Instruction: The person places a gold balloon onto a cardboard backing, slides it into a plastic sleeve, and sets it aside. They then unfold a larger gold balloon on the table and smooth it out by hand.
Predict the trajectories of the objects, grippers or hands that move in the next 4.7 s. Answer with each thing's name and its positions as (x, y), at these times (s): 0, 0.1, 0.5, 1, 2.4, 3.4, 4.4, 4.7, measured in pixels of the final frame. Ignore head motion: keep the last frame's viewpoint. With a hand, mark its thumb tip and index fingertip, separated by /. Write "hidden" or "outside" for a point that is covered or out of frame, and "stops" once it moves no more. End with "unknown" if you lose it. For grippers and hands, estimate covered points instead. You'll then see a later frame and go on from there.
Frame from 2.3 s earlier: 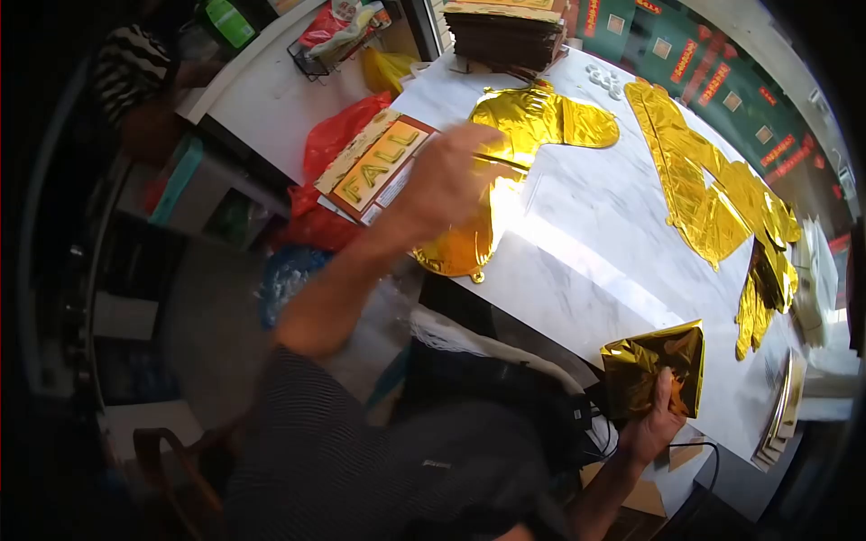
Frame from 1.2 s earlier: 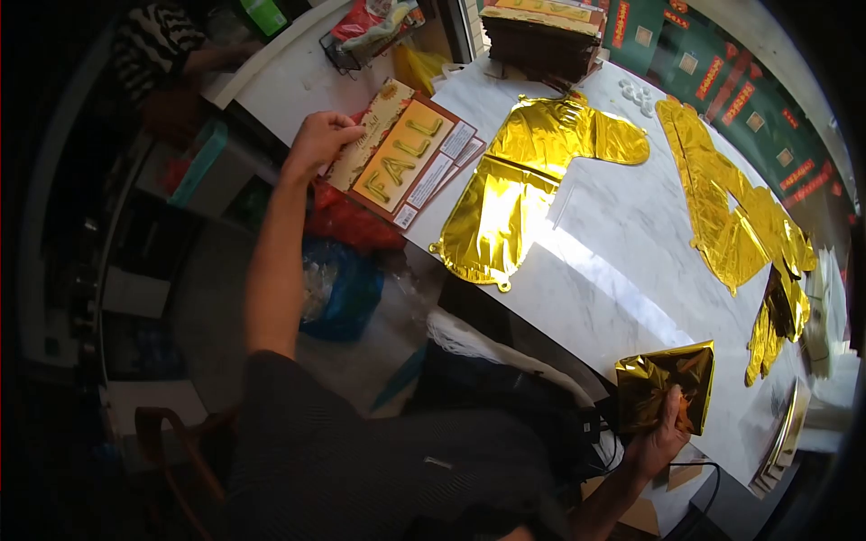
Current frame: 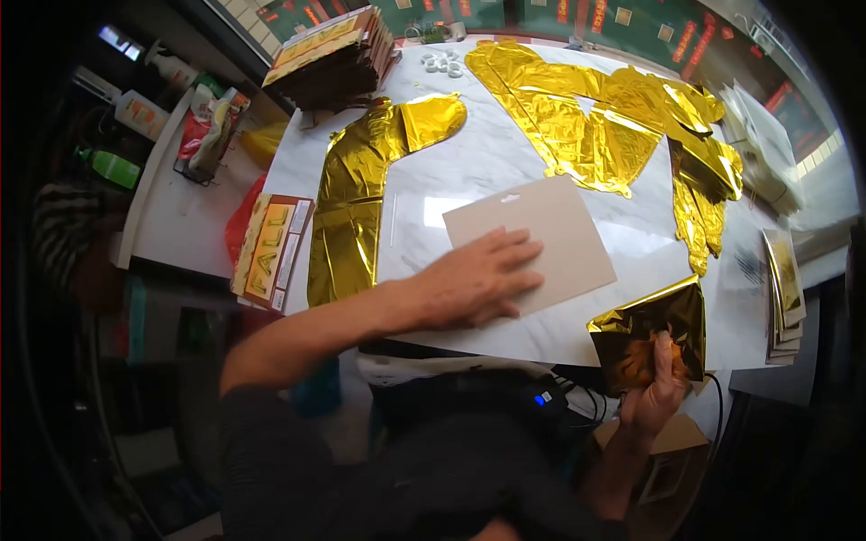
folded gold foil balloon: (652, 338) (650, 325) (644, 310) (639, 313) (631, 313) (561, 272) stops
cardboard backing card: (530, 248) (538, 261) (534, 269) (534, 269) (553, 269) (552, 272) stops
left hand: (512, 310)/(539, 275) (518, 331)/(543, 296) (449, 77)/(445, 70) (451, 74)/(446, 72) (513, 249)/(497, 217) (520, 238)/(494, 236) (546, 272)/(542, 254) (544, 269)/(539, 251)
right hand: (666, 340)/(670, 321) (664, 329)/(668, 310) (658, 313)/(667, 296) (650, 318)/(663, 298) (648, 314)/(651, 297) (569, 262)/(571, 262) (563, 264)/(565, 260) (572, 263)/(567, 259)

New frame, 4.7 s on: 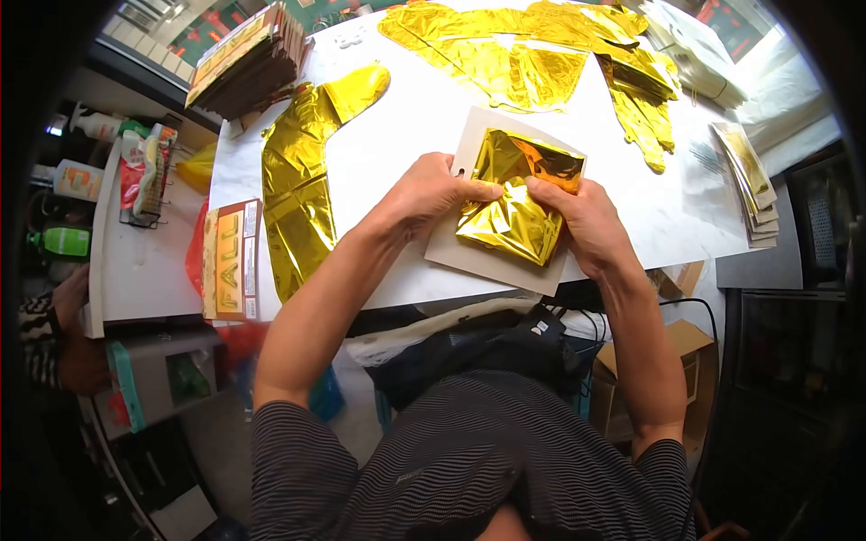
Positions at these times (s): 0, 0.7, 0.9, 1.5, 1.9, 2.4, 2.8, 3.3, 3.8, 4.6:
folded gold foil balloon: (520, 196) (522, 200) (520, 203) (540, 214) (546, 227) (553, 247) (553, 257) (549, 265) (564, 249) (575, 244)
cardboard backing card: (506, 200) (511, 203) (509, 205) (531, 216) (539, 225) (551, 243) (547, 253) (543, 263) (556, 256) (567, 244)
left hand: (502, 194)/(493, 181) (505, 195)/(499, 179) (505, 200)/(494, 179) (522, 210)/(513, 192) (524, 222)/(514, 203) (534, 222)/(520, 135) (537, 205)/(536, 192) (532, 201)/(518, 200) (522, 284)/(526, 223) (504, 278)/(520, 257)
right hand: (529, 180)/(523, 180) (556, 212)/(558, 211) (562, 216)/(563, 215) (585, 211)/(571, 209) (579, 232)/(562, 231) (567, 259)/(565, 250) (568, 265)/(564, 255) (567, 268)/(563, 257) (581, 253)/(574, 241) (593, 258)/(591, 236)

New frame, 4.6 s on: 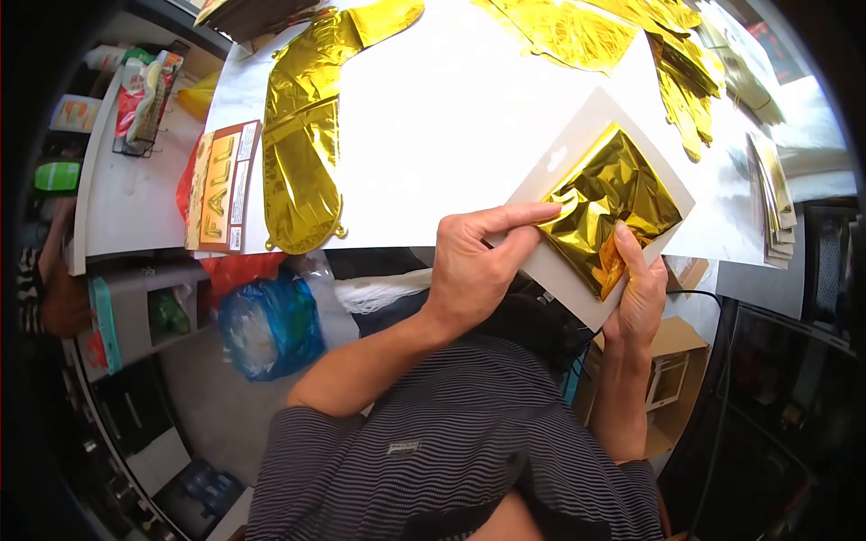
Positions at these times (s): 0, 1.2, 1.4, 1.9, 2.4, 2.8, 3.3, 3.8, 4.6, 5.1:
folded gold foil balloon: (609, 210) (573, 243) (579, 251) (572, 263) (570, 263) (565, 267) (578, 266) (663, 289) (690, 302) (690, 309)
cardboard backing card: (595, 210) (567, 239) (575, 245) (566, 260) (565, 257) (560, 261) (579, 261) (661, 282) (690, 293) (690, 301)
left hand: (529, 232)/(550, 212) (544, 237)/(569, 196) (557, 245)/(588, 194) (562, 201)/(555, 198) (559, 193)/(557, 187) (552, 198)/(547, 199) (574, 180)/(565, 143) (697, 146)/(697, 133) (733, 195)/(727, 187) (746, 204)/(744, 200)
right hand: (624, 229)/(622, 207) (596, 252)/(587, 233) (597, 260)/(589, 245) (591, 265)/(580, 254) unknown

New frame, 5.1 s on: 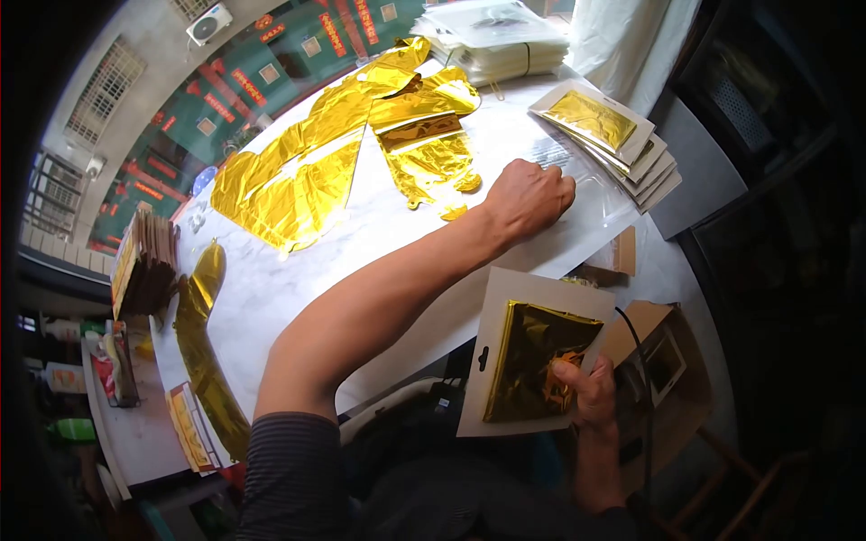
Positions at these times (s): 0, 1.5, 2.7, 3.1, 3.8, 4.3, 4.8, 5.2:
folded gold foil balloon: (540, 361) (430, 367) (421, 354) (427, 358) (417, 366) (424, 375) (405, 377) (403, 377)
cardboard backing card: (534, 354) (425, 366) (417, 353) (425, 362) (421, 368) (417, 378) (395, 381) (388, 383)
clear plastic sleeve: (566, 183) (299, 376) (308, 353) (300, 370) (312, 380) (320, 382) stops
left hand: (555, 194)/(551, 191) (341, 353)/(340, 353) (350, 311)/(348, 307) (342, 369)/(343, 347) (349, 368)/(348, 347) (368, 392)/(365, 390) (365, 395)/(362, 392) (365, 388)/(359, 382)
right hand: (559, 365)/(552, 345) (439, 380)/(449, 352) (438, 359)/(442, 346) (446, 364)/(448, 351) (427, 374)/(429, 356) (427, 383)/(432, 363) (431, 390)/(426, 385) (430, 395)/(430, 398)

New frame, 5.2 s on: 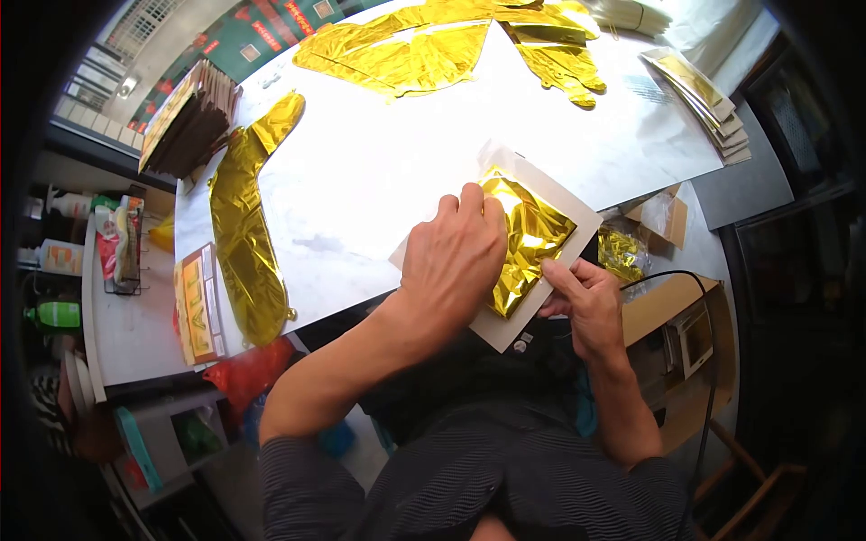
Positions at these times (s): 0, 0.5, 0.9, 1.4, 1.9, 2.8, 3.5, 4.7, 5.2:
folded gold foil balloon: (517, 241) (512, 247) (492, 230) (432, 258) (441, 257) (410, 264) (417, 271) (422, 266) (423, 270)
cardboard backing card: (497, 246) (493, 248) (478, 242) (431, 265) (439, 262) (413, 265) (418, 272) stops
clear plastic sleeve: (449, 200) (450, 198) (449, 210) (407, 232) (419, 235) (399, 237) (403, 250) (420, 261) (423, 267)
left hand: (480, 237)/(478, 225) (479, 222)/(477, 217) (489, 247)/(490, 235) (460, 324)/(462, 298) (460, 334)/(471, 319) (411, 325)/(438, 329) (426, 334)/(442, 324) (435, 328)/(451, 336) (432, 328)/(443, 329)
right hand: (548, 264)/(540, 272) (540, 267)/(531, 273) (524, 270)/(514, 274) (489, 282)/(481, 278) (513, 283)/(498, 274) (469, 290)/(462, 280) (471, 309)/(464, 296) (485, 312)/(471, 320) (483, 313)/(470, 318)

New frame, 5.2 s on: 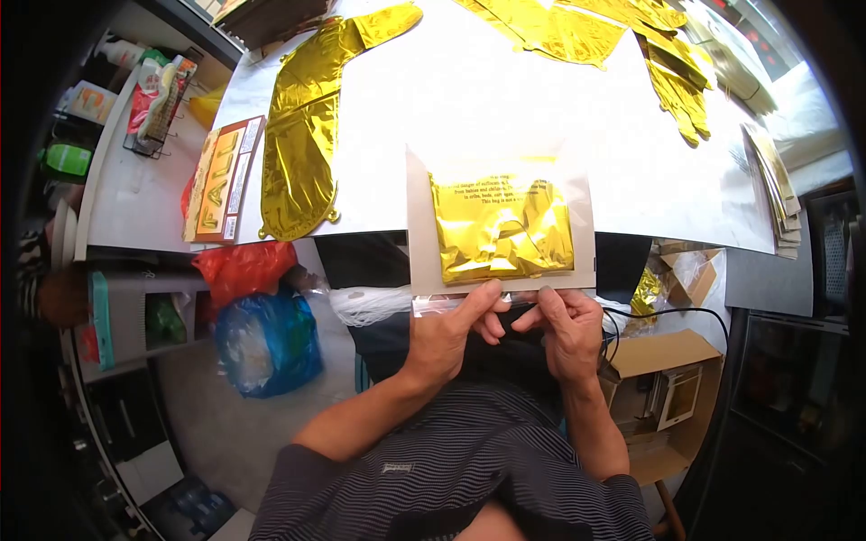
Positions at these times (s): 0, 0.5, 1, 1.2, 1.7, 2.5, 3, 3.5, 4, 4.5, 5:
folded gold foil balloon: (501, 222) (503, 222) (505, 228) (504, 224) (501, 226) (508, 218) (511, 222) (505, 167) (528, 150) (534, 146) (526, 129)
cardboard backing card: (501, 219) (503, 218) (502, 220) (502, 214) (496, 215) (504, 205) (506, 209) (501, 158) (513, 148) (530, 136) (516, 122)
clear plastic sleeve: (501, 219) (503, 219) (503, 224) (502, 218) (498, 219) (505, 211) (506, 215) (504, 163) (515, 154) (532, 141) (520, 125)
left hand: (490, 284)/(497, 290) (501, 313)/(505, 317) (467, 99)/(460, 89) (511, 114)/(503, 130) (500, 110)/(503, 130) (487, 126)/(481, 128) (494, 118)/(486, 144) (497, 78)/(499, 86) (525, 198)/(550, 125) (519, 245)/(535, 161) (490, 185)/(489, 139)
right hand: (544, 289)/(525, 290) (544, 287)/(526, 292) (555, 282)/(538, 290) (557, 284)/(540, 286) (559, 278)/(542, 277) (558, 274)/(545, 280) (568, 269)/(552, 275) (556, 222)/(541, 222) (582, 212)/(567, 201) (622, 215)/(605, 210) (645, 171)/(627, 171)

